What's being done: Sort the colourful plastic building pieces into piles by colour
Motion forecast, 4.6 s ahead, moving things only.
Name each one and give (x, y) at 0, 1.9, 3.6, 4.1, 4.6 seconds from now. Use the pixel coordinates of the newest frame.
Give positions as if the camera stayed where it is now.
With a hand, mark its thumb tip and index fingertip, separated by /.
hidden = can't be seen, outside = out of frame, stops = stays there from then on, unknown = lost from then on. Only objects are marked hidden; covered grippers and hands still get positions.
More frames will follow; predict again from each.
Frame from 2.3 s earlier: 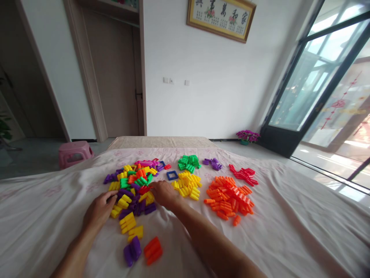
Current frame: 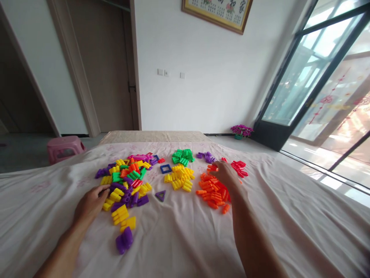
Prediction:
large purple tube block: (124, 240) (200, 157) hidden hidden hidden
right hand: (212, 173)/(213, 165) (197, 158)/(194, 155) (184, 165)/(185, 169) (180, 159)/(179, 162) (179, 166)/(178, 167)

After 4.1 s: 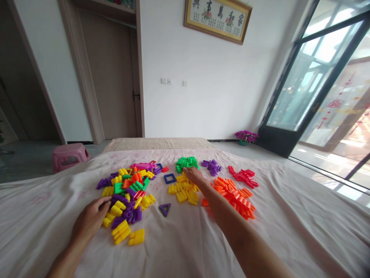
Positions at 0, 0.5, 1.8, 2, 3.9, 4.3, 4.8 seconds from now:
yellow two-tube block: (137, 237) (137, 237) (137, 237) (137, 237) (142, 225) (180, 182) hidden
right hand: (184, 168)/(183, 171) (183, 175)/(183, 177) (186, 174)/(182, 172) (175, 178)/(170, 177) (141, 235)/(143, 219) (182, 185)/(181, 180) (133, 223)/(140, 212)

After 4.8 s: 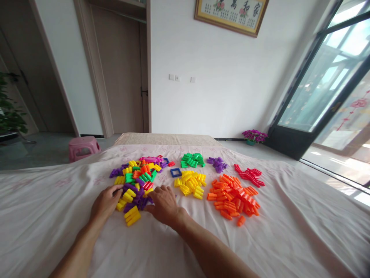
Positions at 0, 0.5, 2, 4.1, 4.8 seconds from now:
purple tube block: (144, 203) (144, 203) (137, 212) (191, 171) hidden
right hand: (143, 210)/(149, 200) (149, 205)/(149, 203) (140, 216)/(142, 209) (189, 173)/(188, 173) (157, 214)/(160, 207)

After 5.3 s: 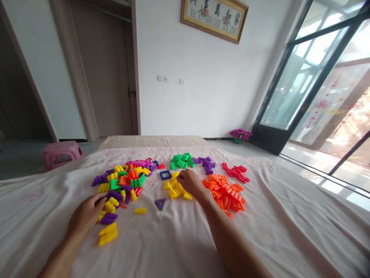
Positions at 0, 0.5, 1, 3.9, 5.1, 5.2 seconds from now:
purple ridged tube block: hidden hidden hidden (116, 200) (110, 193) (114, 190)
right hand: (178, 179)/(179, 180) (178, 177)/(174, 173) (112, 221)/(100, 221) (184, 175)/(180, 174) (131, 195)/(129, 191) (130, 198)/(127, 193)

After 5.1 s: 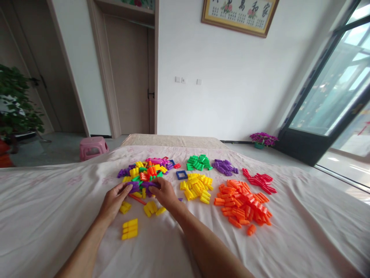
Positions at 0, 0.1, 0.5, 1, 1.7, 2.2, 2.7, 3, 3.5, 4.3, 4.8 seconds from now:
purple tube block: (149, 186) (150, 188) (165, 180) hidden hidden hidden hidden hidden hidden hidden hidden
purple ridged tube block: (134, 187) (137, 184) (139, 198) stops
small purple tube block: hidden hidden hidden (146, 186) (147, 185) (176, 171) hidden hidden hidden hidden hidden
right hand: (151, 191)/(149, 187) (150, 193)/(147, 188) (166, 176)/(164, 174) (220, 161)/(222, 159) (150, 189)/(149, 186) (175, 172)/(175, 176) (215, 163)/(218, 161) (180, 175)/(178, 171) (147, 199)/(146, 190) (154, 194)/(150, 190) (147, 200)/(147, 194)

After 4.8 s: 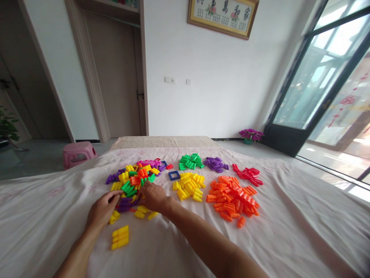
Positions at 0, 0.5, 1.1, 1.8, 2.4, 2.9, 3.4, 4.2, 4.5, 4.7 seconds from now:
yellow three-tube block: (120, 237) (120, 237) (120, 237) (120, 237) (120, 237) (120, 237) (120, 237) (120, 237) (122, 240) (131, 231)
yellow single-tube piece: (153, 215) (153, 215) (153, 215) (152, 214) (186, 176) hidden hidden hidden hidden hidden
yellow ridged tube block: (142, 212) (142, 212) (142, 212) (142, 212) (142, 212) (142, 212) (153, 207) hidden hidden hidden
thin purple tube piece: (135, 202) (160, 180) hidden hidden hidden hidden hidden hidden hidden hidden
right hand: (138, 204)/(138, 197) (164, 182)/(163, 181) (214, 162)/(212, 158) (153, 217)/(154, 209) (187, 178)/(187, 175) (147, 220)/(140, 208) (150, 217)/(151, 200) (136, 235)/(129, 215) (120, 260)/(118, 243) (135, 243)/(130, 232)

